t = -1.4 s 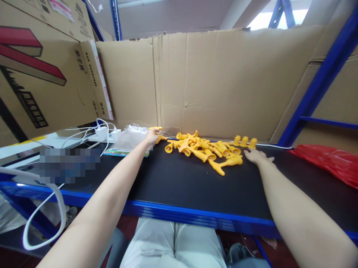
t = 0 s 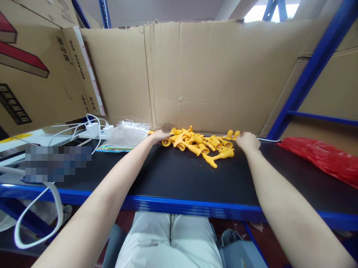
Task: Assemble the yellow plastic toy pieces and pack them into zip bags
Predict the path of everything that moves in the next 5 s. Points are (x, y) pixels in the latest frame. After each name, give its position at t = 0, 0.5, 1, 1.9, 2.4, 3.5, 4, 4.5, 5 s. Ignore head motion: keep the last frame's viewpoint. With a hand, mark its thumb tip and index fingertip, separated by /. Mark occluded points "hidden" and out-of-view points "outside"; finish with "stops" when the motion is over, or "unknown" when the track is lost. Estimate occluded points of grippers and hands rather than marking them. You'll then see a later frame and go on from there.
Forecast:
yellow branched plastic toy piece: (167, 141) (175, 122) (174, 131) (175, 128) (176, 131) (177, 126) (175, 126) (177, 133) (178, 133)
left hand: (171, 137)/(168, 139) (181, 124)/(179, 119) (178, 139)/(180, 131) (177, 135)/(178, 128) (179, 139)/(180, 134) (177, 135)/(180, 127) (174, 134)/(178, 126) (179, 137)/(179, 132) (178, 138)/(177, 131)
right hand: (238, 137)/(238, 138) (191, 125)/(189, 126) (187, 136)/(185, 131) (188, 136)/(189, 133) (189, 139)/(189, 136) (189, 136)/(187, 131) (188, 134)/(187, 132) (194, 133)/(189, 131) (192, 135)/(190, 132)

